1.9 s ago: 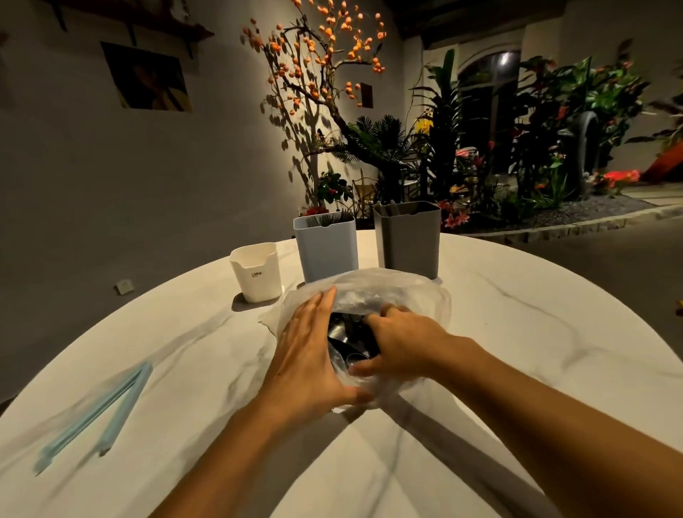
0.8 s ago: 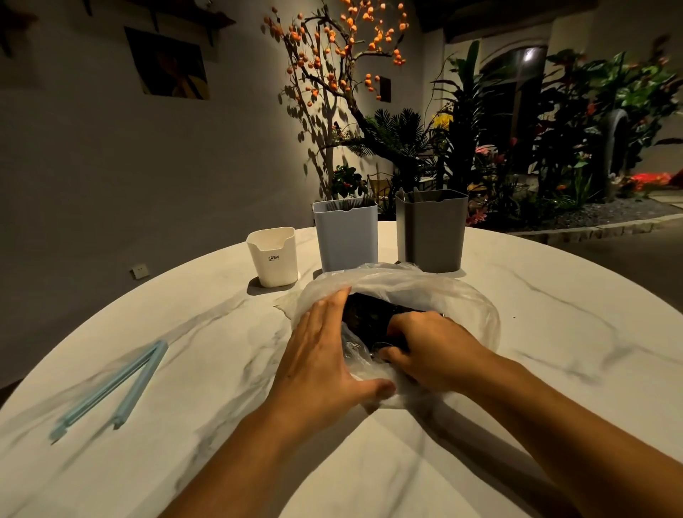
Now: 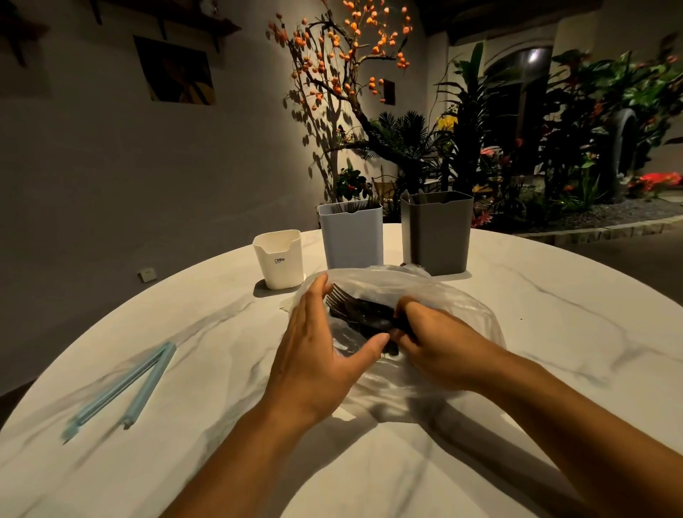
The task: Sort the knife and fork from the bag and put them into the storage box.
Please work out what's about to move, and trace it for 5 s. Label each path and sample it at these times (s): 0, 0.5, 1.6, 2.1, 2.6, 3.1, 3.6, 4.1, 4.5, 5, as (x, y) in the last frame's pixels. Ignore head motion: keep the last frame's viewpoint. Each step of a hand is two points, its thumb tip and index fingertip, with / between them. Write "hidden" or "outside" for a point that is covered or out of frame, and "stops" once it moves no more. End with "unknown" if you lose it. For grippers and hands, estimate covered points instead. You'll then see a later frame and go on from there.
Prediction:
bunch of black plastic forks: (384, 320) (393, 312) (347, 307) (361, 313) (380, 315) (370, 326) (372, 338) (373, 281) (365, 224) (372, 145)
left hand: (388, 337)/(332, 271) (382, 330)/(336, 277) (313, 284)/(338, 287) (349, 294)/(372, 317) (394, 298)/(396, 308) (376, 295)/(399, 311) (364, 280)/(399, 314) (375, 232)/(399, 260) (371, 174)/(398, 209) (303, 177)/(319, 203)
right hand: (386, 328)/(389, 327) (388, 308)/(386, 315) (368, 293)/(345, 304) (377, 284)/(358, 295) (391, 271)/(368, 286) (379, 283)/(371, 284) (368, 264)/(365, 234) (366, 204)/(367, 183) (373, 160)/(365, 138) (396, 104)/(391, 78)

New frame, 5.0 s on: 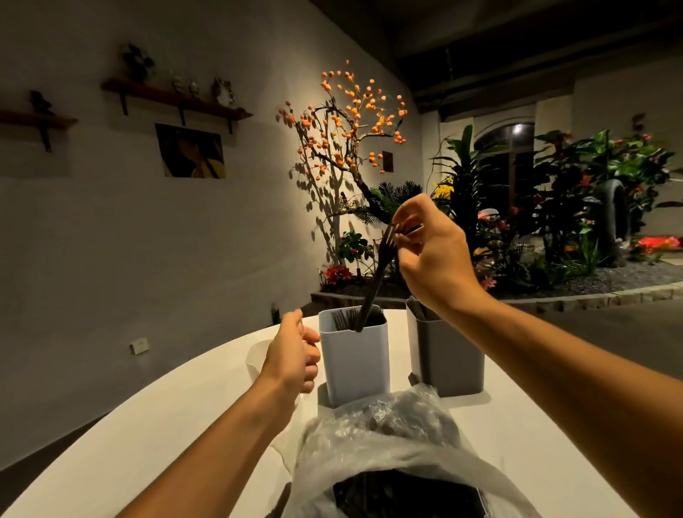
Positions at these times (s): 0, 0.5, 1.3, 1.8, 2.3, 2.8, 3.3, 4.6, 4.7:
translucent plastic bag of cutlery: (400, 470) (400, 470) (400, 470) (400, 470) (400, 470) (399, 438) (407, 464) (411, 493) (412, 493)
bunch of black plastic forks: (375, 283) (354, 318) hidden hidden hidden hidden hidden hidden hidden
left hand: (301, 310)/(318, 342) (302, 331)/(322, 349) (207, 338)/(238, 351) (215, 346)/(241, 359) (295, 402)/(316, 440) outside/(382, 414) (357, 499)/(368, 479) (357, 508)/(358, 491) (358, 509)/(359, 492)
right hand: (399, 242)/(394, 220) (359, 307)/(348, 293) (274, 319)/(273, 319) (300, 333)/(284, 333) (344, 455)/(360, 485) outside/(445, 453) (402, 483)/(410, 514) (382, 514)/(376, 456) (385, 516)/(382, 451)

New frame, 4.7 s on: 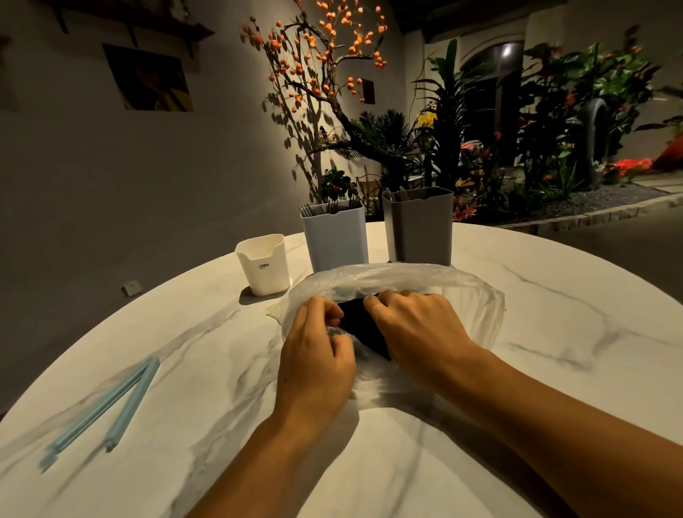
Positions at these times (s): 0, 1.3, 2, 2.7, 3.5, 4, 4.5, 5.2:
bunch of black plastic forks: hidden (310, 381) (345, 373) (364, 372) (332, 241) (340, 144) (335, 203) hidden
left hand: (340, 324)/(340, 308) (339, 333)/(350, 341) (361, 328)/(385, 343) (381, 303)/(394, 323) (347, 171)/(350, 185) (303, 205)/(309, 189) (303, 226)/(309, 206) (349, 242)/(351, 250)
right hand: (363, 329)/(360, 288) (309, 406)/(302, 364) (379, 297)/(374, 285) (383, 267)/(362, 268) (335, 161)/(318, 142) (357, 104)/(355, 82) (354, 193)/(333, 182) (382, 291)/(376, 307)

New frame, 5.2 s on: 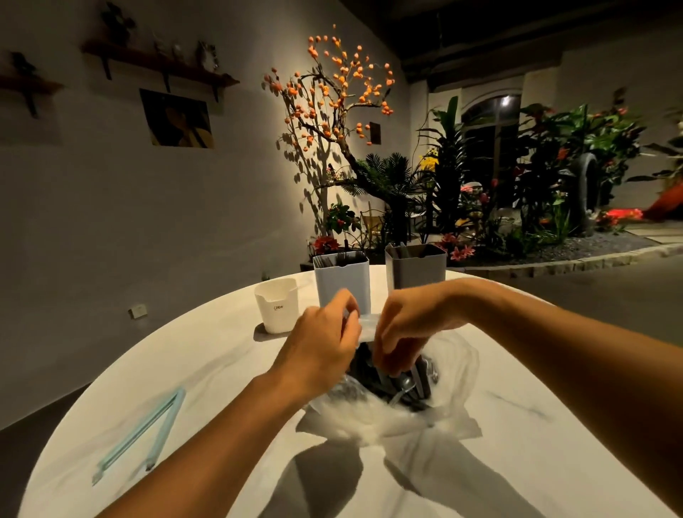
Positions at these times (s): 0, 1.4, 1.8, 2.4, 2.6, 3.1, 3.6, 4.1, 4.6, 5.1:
bunch of black plastic forks: hidden hidden hidden hidden hidden hidden (354, 341) (299, 335) (297, 335) (303, 337)
small clear plastic spoon: hidden hidden hidden hidden hidden (407, 372) (394, 392) (379, 399) (390, 419) (382, 406)
left hand: (358, 308)/(360, 315) (381, 399)/(354, 349) (371, 385)/(362, 358) (379, 381)/(365, 336) (359, 390)/(364, 365) (355, 395)/(361, 369) (357, 354)/(365, 346) (297, 324)/(329, 322) (298, 322)/(331, 324) (322, 339)/(347, 347)
right hand: (383, 347)/(377, 359) (377, 378)/(383, 363) (385, 377)/(388, 366) (363, 389)/(357, 354) (353, 398)/(349, 371) (394, 337)/(378, 351) (381, 362)/(366, 366) (369, 378)/(359, 355) (361, 386)/(360, 394) (359, 371)/(357, 371)

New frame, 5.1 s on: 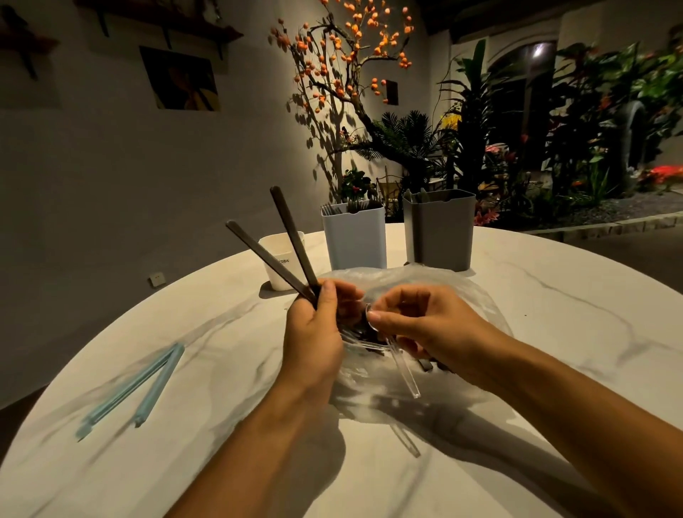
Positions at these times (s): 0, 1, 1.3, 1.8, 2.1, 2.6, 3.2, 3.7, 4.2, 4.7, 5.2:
bunch of black plastic forks: (304, 280) (389, 320) (385, 317) (380, 310) (381, 293) (362, 245) (334, 220) (354, 183) (349, 173) (347, 170) hidden
small clear plastic spoon: (399, 358) (376, 345) (372, 333) (371, 332) (371, 318) (330, 291) (316, 194) (335, 173) (331, 171) (276, 196) (278, 204)
left hand: (326, 281)/(357, 292) (395, 348)/(412, 349) (397, 318)/(416, 335) (381, 299)/(407, 304) (395, 295)/(413, 325) (339, 247)/(362, 280) (332, 199)/(361, 225) (345, 173)/(372, 190) (335, 172)/(356, 190) (274, 198)/(290, 206) (272, 210)/(284, 206)
right hand: (371, 316)/(369, 319) (380, 287)/(395, 299) (387, 286)/(390, 297) (381, 276)/(378, 289) (375, 257)/(369, 255) (380, 210)/(382, 202) (366, 227)/(350, 211) (342, 164)/(349, 171) (361, 122)/(354, 94) (349, 137)/(344, 113) (280, 198)/(278, 187)

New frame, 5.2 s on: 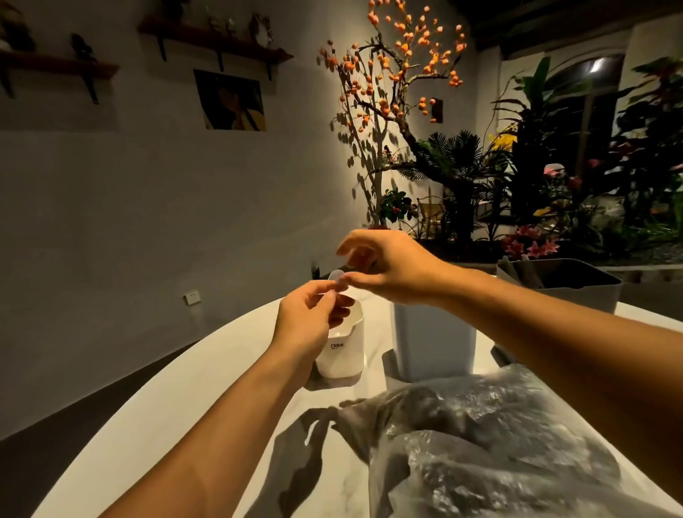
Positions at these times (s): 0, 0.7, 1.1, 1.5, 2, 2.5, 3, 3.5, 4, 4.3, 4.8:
translucent plastic bag of cutlery: (491, 454) (491, 454) (491, 454) (491, 454) (491, 454) (471, 436) (469, 445) (473, 451) (477, 449) (480, 447) (489, 456)
small clear plastic spoon: (336, 283) (332, 323) hidden hidden hidden hidden hidden hidden hidden hidden hidden
left hand: (327, 290)/(343, 285) (279, 308)/(294, 301) (302, 304)/(316, 290) (379, 325)/(403, 331) outside outside/(537, 460) outside/(502, 503) outside/(471, 474) outside/(499, 490) outside/(515, 505) outside/(522, 516)
right hand: (341, 279)/(337, 261) (336, 320)/(327, 312) (358, 297)/(352, 309) (419, 347)/(428, 352) outside outside outside/(486, 503) outside/(533, 508) outside outside outside

